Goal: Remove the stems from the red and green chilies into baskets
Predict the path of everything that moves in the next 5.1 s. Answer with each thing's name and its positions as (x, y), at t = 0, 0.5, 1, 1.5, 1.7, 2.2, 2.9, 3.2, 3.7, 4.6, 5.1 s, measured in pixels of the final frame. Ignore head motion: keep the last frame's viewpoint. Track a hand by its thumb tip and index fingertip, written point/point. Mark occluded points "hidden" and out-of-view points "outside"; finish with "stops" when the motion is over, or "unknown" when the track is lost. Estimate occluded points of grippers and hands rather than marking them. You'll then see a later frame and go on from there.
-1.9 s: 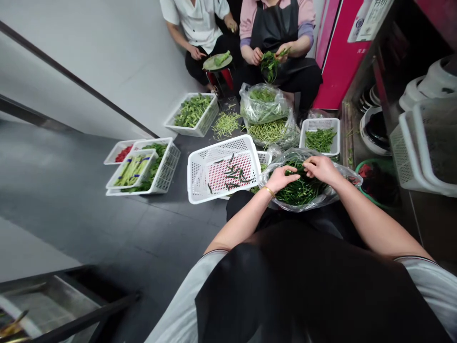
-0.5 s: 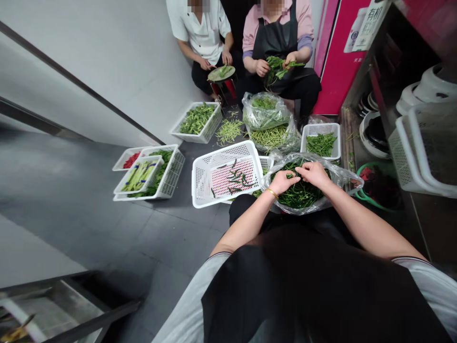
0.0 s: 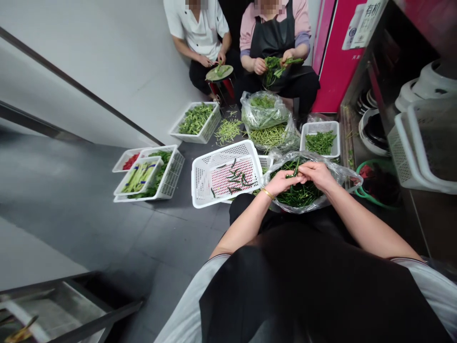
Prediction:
bunch of green chilies: (291, 174) (283, 189) (281, 183) (287, 172) (276, 178) (290, 173) (276, 184) (280, 184) (276, 185) stops
left hand: (304, 179)/(296, 183) (294, 181)/(294, 184) (292, 171)/(290, 173) (299, 165)/(293, 169) (279, 164)/(279, 169) (303, 177)/(296, 175) (285, 177)/(281, 180) (293, 182)/(292, 179) (285, 177)/(285, 178) (287, 173)/(283, 177) (287, 174)/(280, 175)
right hand: (299, 169)/(299, 173) (299, 180)/(303, 177) (301, 182)/(305, 181) (298, 176)/(301, 181) (301, 179)/(298, 180) (303, 169)/(301, 170) (301, 193)/(300, 189) (298, 180)/(300, 181) (291, 194)/(291, 189) (293, 186)/(292, 183) (294, 177)/(295, 178)

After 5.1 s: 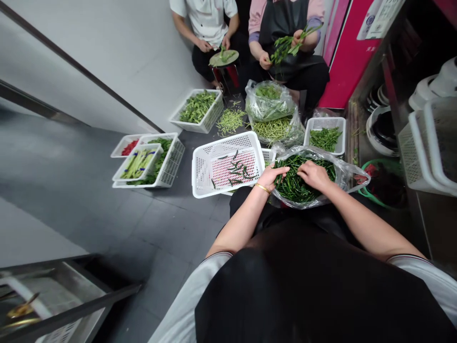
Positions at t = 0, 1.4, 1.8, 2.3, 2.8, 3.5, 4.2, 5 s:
bunch of green chilies: (278, 178) (289, 172) (232, 156) hidden hidden hidden hidden hidden
bunch of green chilies: hidden hidden hidden hidden (293, 193) (297, 177) (281, 175) (295, 168)
left hand: (292, 168)/(284, 169) (304, 173)/(295, 170) (241, 160)/(234, 156) (302, 170)/(299, 179) (305, 193)/(301, 195) (309, 174)/(305, 178) (291, 163)/(292, 167) (305, 172)/(301, 173)
right hand: (298, 172)/(298, 173) (300, 161)/(301, 164) (301, 182)/(302, 180) (295, 184)/(293, 183) (298, 183)/(303, 193) (307, 168)/(307, 171) (314, 164)/(312, 162) (306, 172)/(306, 177)

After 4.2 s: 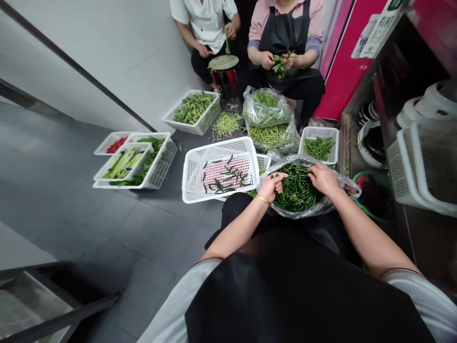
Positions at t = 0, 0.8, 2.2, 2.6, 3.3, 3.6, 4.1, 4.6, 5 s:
bunch of green chilies: (276, 184) (290, 178) (289, 190) (276, 192) (274, 192) (286, 201) (282, 207) (280, 200) (276, 196)
left hand: (286, 173)/(287, 177) (299, 183)/(295, 183) (300, 189)/(297, 189) (284, 182)/(284, 181) (281, 181)/(278, 182) (296, 187)/(295, 191) (295, 203)/(293, 208) (288, 192)/(287, 193) (289, 187)/(289, 186)
right hand: (308, 175)/(307, 172) (301, 182)/(301, 188) (293, 197)/(298, 205) (304, 182)/(306, 181) (294, 179)/(295, 178) (296, 197)/(294, 196) (294, 193)/(301, 202) (296, 181)/(302, 181) (307, 171)/(305, 173)

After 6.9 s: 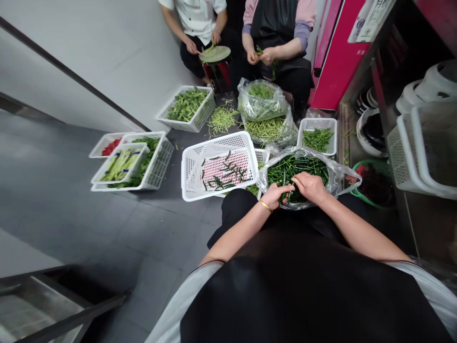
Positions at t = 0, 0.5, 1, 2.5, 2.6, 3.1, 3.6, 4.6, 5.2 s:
bunch of green chilies: (284, 197) (282, 195) (288, 193) (285, 195) (285, 194) (280, 192) (283, 179) hidden hidden
left hand: (298, 187)/(292, 189) (292, 185)/(289, 185) (296, 182)/(293, 182) (294, 187)/(293, 186) (294, 183)/(293, 182) (289, 183)/(288, 181) (295, 182)/(291, 177) unknown
right hand: (292, 179)/(293, 183) (313, 168)/(313, 167) (291, 198)/(296, 204) (307, 161)/(309, 162) (305, 172)/(307, 173) (293, 170)/(294, 168) (303, 170)/(304, 173) (289, 165)/(291, 165) (295, 185)/(299, 191)

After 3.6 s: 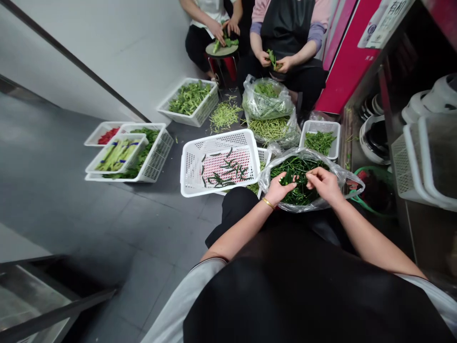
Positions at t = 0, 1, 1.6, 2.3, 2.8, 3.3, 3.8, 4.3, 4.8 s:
bunch of green chilies: hidden hidden (296, 190) (291, 187) (288, 204) (293, 199) (289, 206) (285, 199) (292, 200)
right hand: (308, 173)/(309, 175) (293, 166)/(295, 167) (299, 187)/(302, 193) (304, 175)/(306, 181) (294, 177)/(293, 178) (302, 192)/(306, 200) (302, 190)/(304, 201) (304, 171)/(303, 172) (298, 194)/(305, 205)

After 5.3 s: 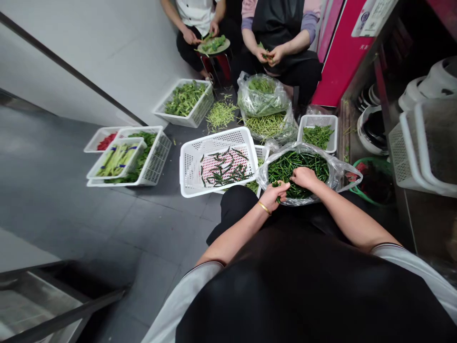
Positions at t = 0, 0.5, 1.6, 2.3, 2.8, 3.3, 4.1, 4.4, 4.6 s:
bunch of green chilies: (278, 192) (287, 181) (285, 192) (271, 188) (270, 186) (275, 184) (278, 196) (280, 193) (276, 192)
left hand: (291, 182)/(281, 189) (302, 178)/(295, 185) (298, 183)/(292, 189) (279, 179)/(275, 178) (283, 176)/(276, 178) (289, 174)/(286, 173) (289, 186)/(286, 187) (291, 180)/(288, 185) (288, 179)/(285, 183)
right hand: (293, 176)/(296, 177) (296, 170)/(298, 176) (296, 187)/(297, 195) (298, 176)/(304, 177) (293, 169)/(297, 169) (304, 162)/(308, 163) (303, 170)/(302, 169) (302, 173)/(299, 166) (301, 170)/(299, 169)

